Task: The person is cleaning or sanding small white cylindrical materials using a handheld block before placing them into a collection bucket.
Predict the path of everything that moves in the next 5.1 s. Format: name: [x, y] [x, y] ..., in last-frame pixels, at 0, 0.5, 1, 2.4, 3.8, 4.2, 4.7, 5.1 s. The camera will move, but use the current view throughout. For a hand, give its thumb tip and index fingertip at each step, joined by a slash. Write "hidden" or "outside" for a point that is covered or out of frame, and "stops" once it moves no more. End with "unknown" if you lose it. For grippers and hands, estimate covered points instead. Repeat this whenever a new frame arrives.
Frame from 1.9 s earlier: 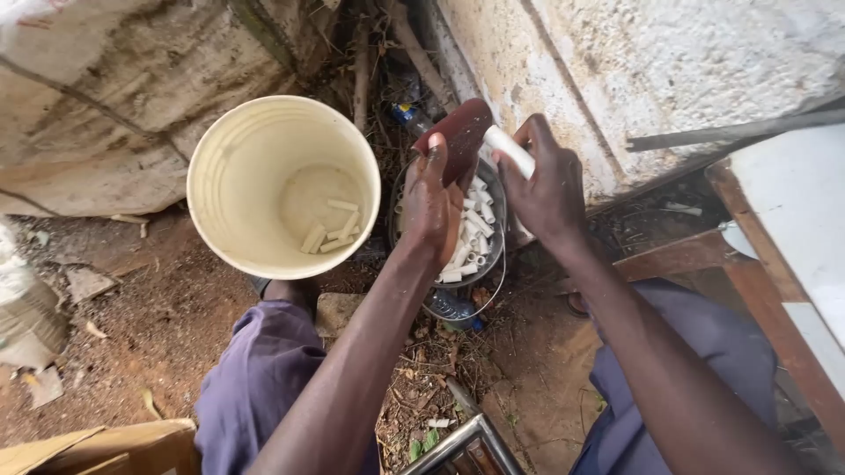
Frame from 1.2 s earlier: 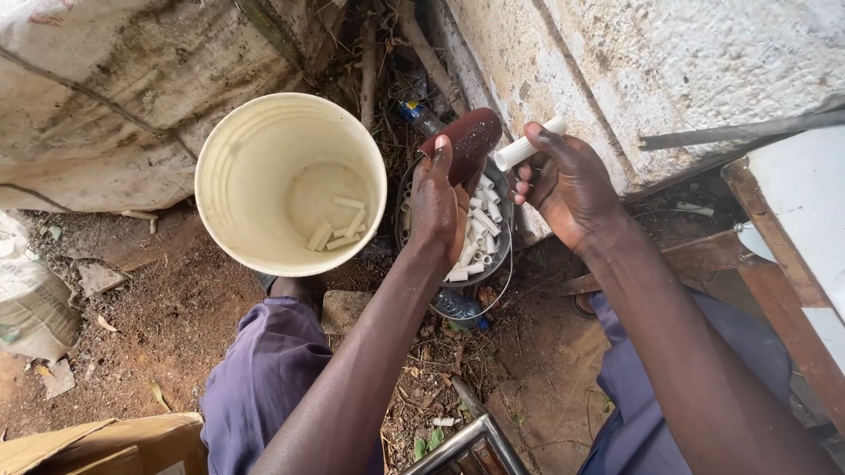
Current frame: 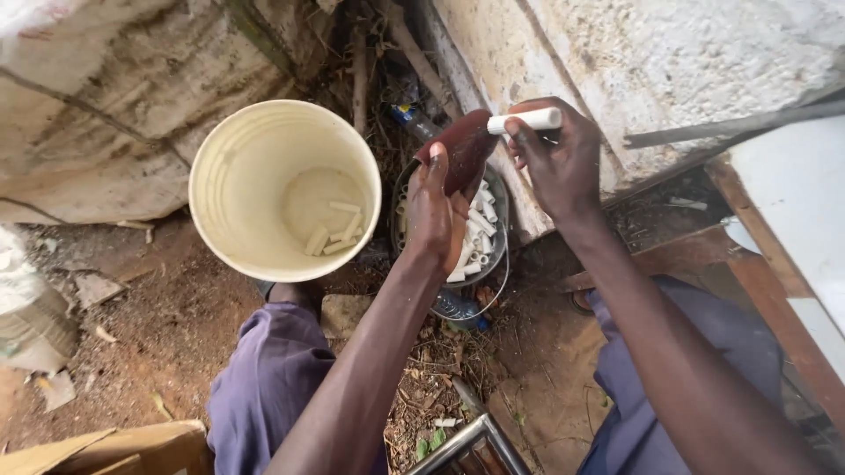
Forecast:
dark red sandpaper: [461, 145] [455, 130] [444, 137] [449, 143] [445, 146] [443, 140] [459, 138] [454, 148]
short white plastic tube: [524, 121] [487, 161] [493, 153] [474, 164] [479, 164] [492, 153] [482, 165] [511, 139]
left hand: [436, 151]/[455, 138] [433, 135]/[450, 132] [419, 131]/[438, 134] [425, 141]/[442, 151] [425, 138]/[442, 145] [421, 143]/[438, 136] [431, 153]/[439, 158] [441, 136]/[435, 144]
right hand: [511, 119]/[512, 116] [489, 148]/[481, 161] [467, 167]/[480, 167] [482, 149]/[479, 165] [465, 171]/[473, 168] [475, 161]/[488, 162] [473, 168]/[473, 182] [495, 134]/[503, 141]

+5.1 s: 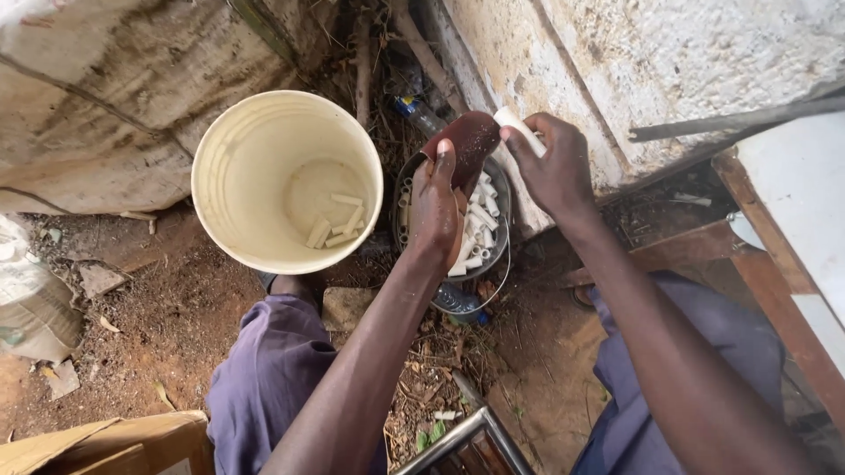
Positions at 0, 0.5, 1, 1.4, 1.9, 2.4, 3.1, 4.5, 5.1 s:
dark red sandpaper: [465, 142] [458, 138] [457, 160] [466, 159] [461, 162] hidden hidden [461, 174] [463, 133]
short white plastic tube: [522, 135] [500, 155] [491, 156] [499, 160] [495, 168] [486, 214] hidden [511, 184] [504, 166]
left hand: [452, 130]/[445, 138] [437, 138]/[448, 139] [445, 148]/[455, 147] [455, 159]/[447, 173] [431, 160]/[434, 174] [447, 235]/[451, 233] [451, 240]/[445, 240] [461, 170]/[476, 166] [475, 126]/[493, 125]
right hand: [506, 129]/[514, 137] [502, 146]/[491, 156] [479, 164]/[495, 156] [492, 158]/[496, 157] [479, 181]/[493, 170] [479, 226]/[482, 215] [456, 239]/[461, 232] [494, 183]/[486, 177] [502, 146]/[482, 154]

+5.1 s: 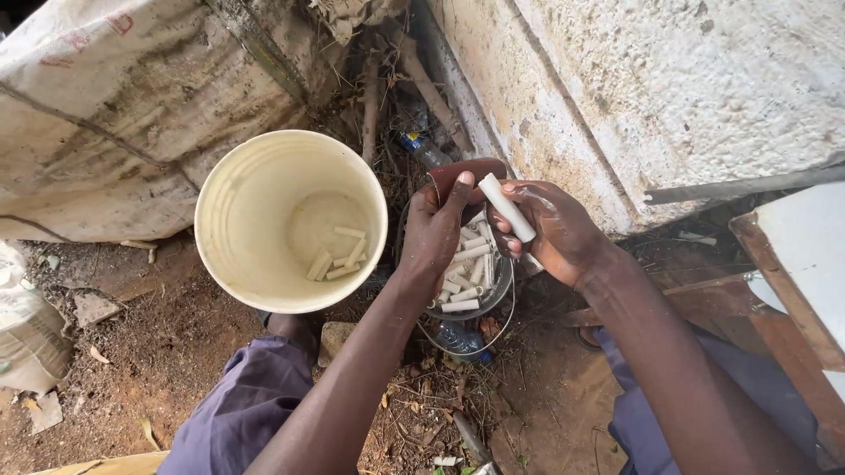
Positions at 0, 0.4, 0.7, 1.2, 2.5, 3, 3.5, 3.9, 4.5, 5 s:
short white plastic tube: [506, 207] [503, 206] [508, 207] [504, 194] [483, 194] [506, 185] [516, 184] [485, 193] [513, 178] [508, 175]
left hand: [478, 172]/[496, 170] [479, 168]/[493, 184] [485, 174]/[498, 181] [466, 155]/[478, 161] [448, 179]/[454, 192] [442, 173]/[454, 174] [452, 168]/[462, 172] [452, 166]/[467, 166] [439, 178]/[451, 185] [455, 179]/[463, 186]
right hand: [504, 189]/[484, 195] [496, 192]/[480, 204] [498, 192]/[486, 205] [500, 185]/[489, 186] [475, 193]/[483, 198] [512, 171]/[499, 183] [510, 177]/[512, 185] [475, 200]/[489, 192] [529, 161]/[497, 191] [494, 187]/[503, 182]

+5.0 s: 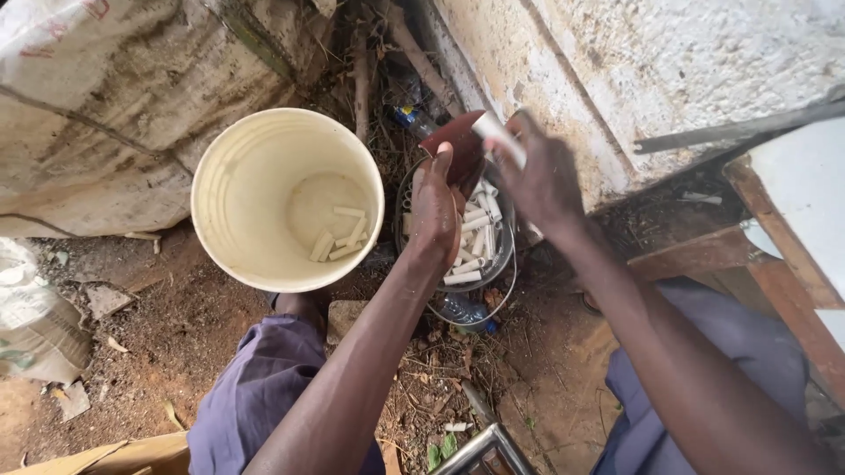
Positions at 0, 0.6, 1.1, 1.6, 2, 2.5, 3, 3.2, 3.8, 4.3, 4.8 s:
dark red sandpaper: [458, 144] [457, 136] [464, 132] [466, 139] [470, 131] [477, 136] [469, 135] [479, 145] hidden hidden hidden
short white plastic tube: [500, 140] [485, 158] [505, 146] [507, 132] [505, 135] [515, 144] [531, 137] [520, 160] hidden hidden [472, 230]
left hand: [446, 147]/[455, 154] [434, 151]/[451, 158] [438, 145]/[456, 148] [447, 144]/[468, 141] [446, 138]/[462, 141] [479, 144]/[492, 177] [459, 136]/[455, 146] [485, 153]/[494, 169] [454, 257]/[451, 258] [453, 250]/[450, 239] [452, 249]/[455, 236]
right hand: [486, 153]/[496, 147] [500, 138]/[483, 179] [515, 140]/[502, 167] [518, 123]/[510, 159] [513, 137]/[499, 141] [510, 153]/[508, 141] [520, 151]/[518, 138] [503, 181]/[504, 172] [467, 237]/[471, 230] [462, 248]/[467, 241] [462, 232]/[458, 228]

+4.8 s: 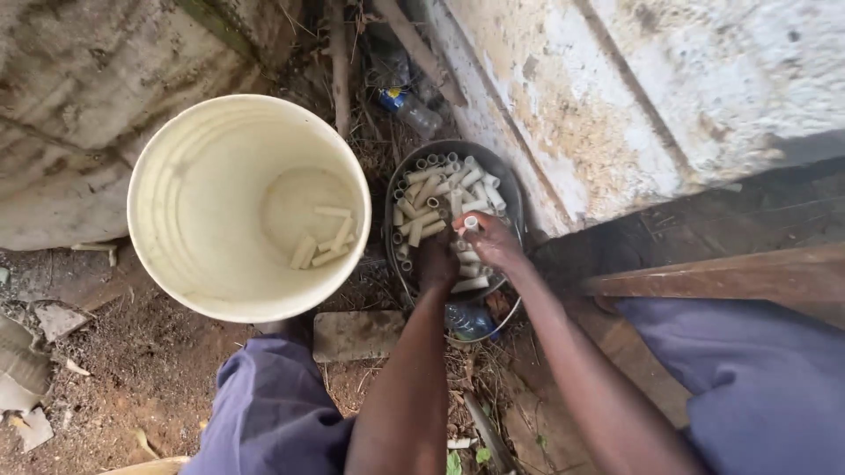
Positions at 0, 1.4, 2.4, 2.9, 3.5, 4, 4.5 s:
dark red sandpaper: hidden hidden hidden [486, 167] [466, 147] [469, 152] [456, 145]
short white plastic tube: [471, 226] [291, 230] stops
short white plastic tube: hidden hidden [507, 185] [541, 160] [532, 174] [531, 148] [527, 152]
left hand: [450, 249]/[453, 234] [450, 254]/[444, 246] [476, 220]/[476, 224] [509, 181]/[501, 159] [476, 146]/[475, 133] [474, 151]/[466, 149] [447, 143]/[452, 129]
right hand: [462, 232]/[457, 227] [469, 253]/[462, 240] [502, 194]/[494, 199] [539, 170]/[521, 157] [514, 182]/[512, 148] [521, 151]/[516, 140] [504, 162]/[501, 151]

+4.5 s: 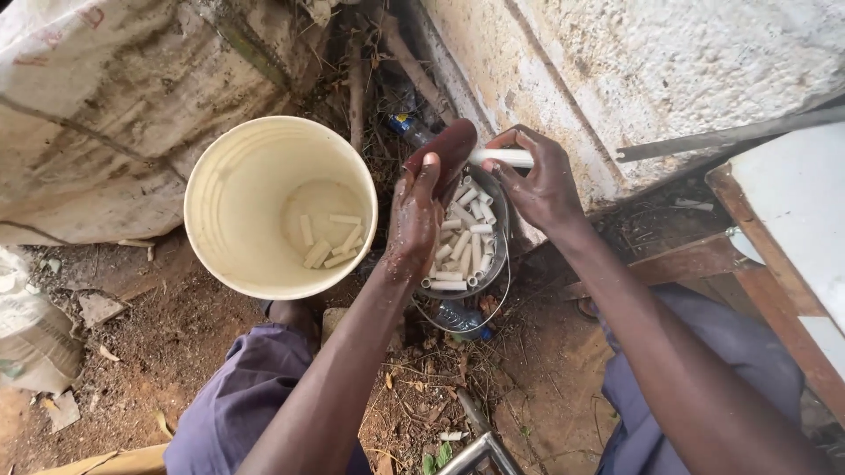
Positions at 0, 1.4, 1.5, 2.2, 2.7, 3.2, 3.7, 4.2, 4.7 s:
short white plastic tube: [502, 157] [483, 157] [486, 157] [498, 156] [479, 170] [505, 148] [475, 170] [501, 153] [474, 173]
left hand: [438, 147]/[445, 139] [427, 141]/[439, 140] [428, 147]/[434, 143] [438, 144]/[450, 142] [429, 150]/[437, 155] [425, 147]/[434, 143] [433, 147]/[438, 147] [435, 155]/[439, 159] [440, 135]/[445, 138]
right hand: [484, 164]/[482, 156] [489, 155]/[487, 170] [470, 163]/[479, 164] [496, 139]/[484, 180] [479, 184]/[464, 184] [496, 149]/[492, 170] [476, 163]/[469, 184] [481, 172]/[486, 167] [457, 175]/[456, 186]

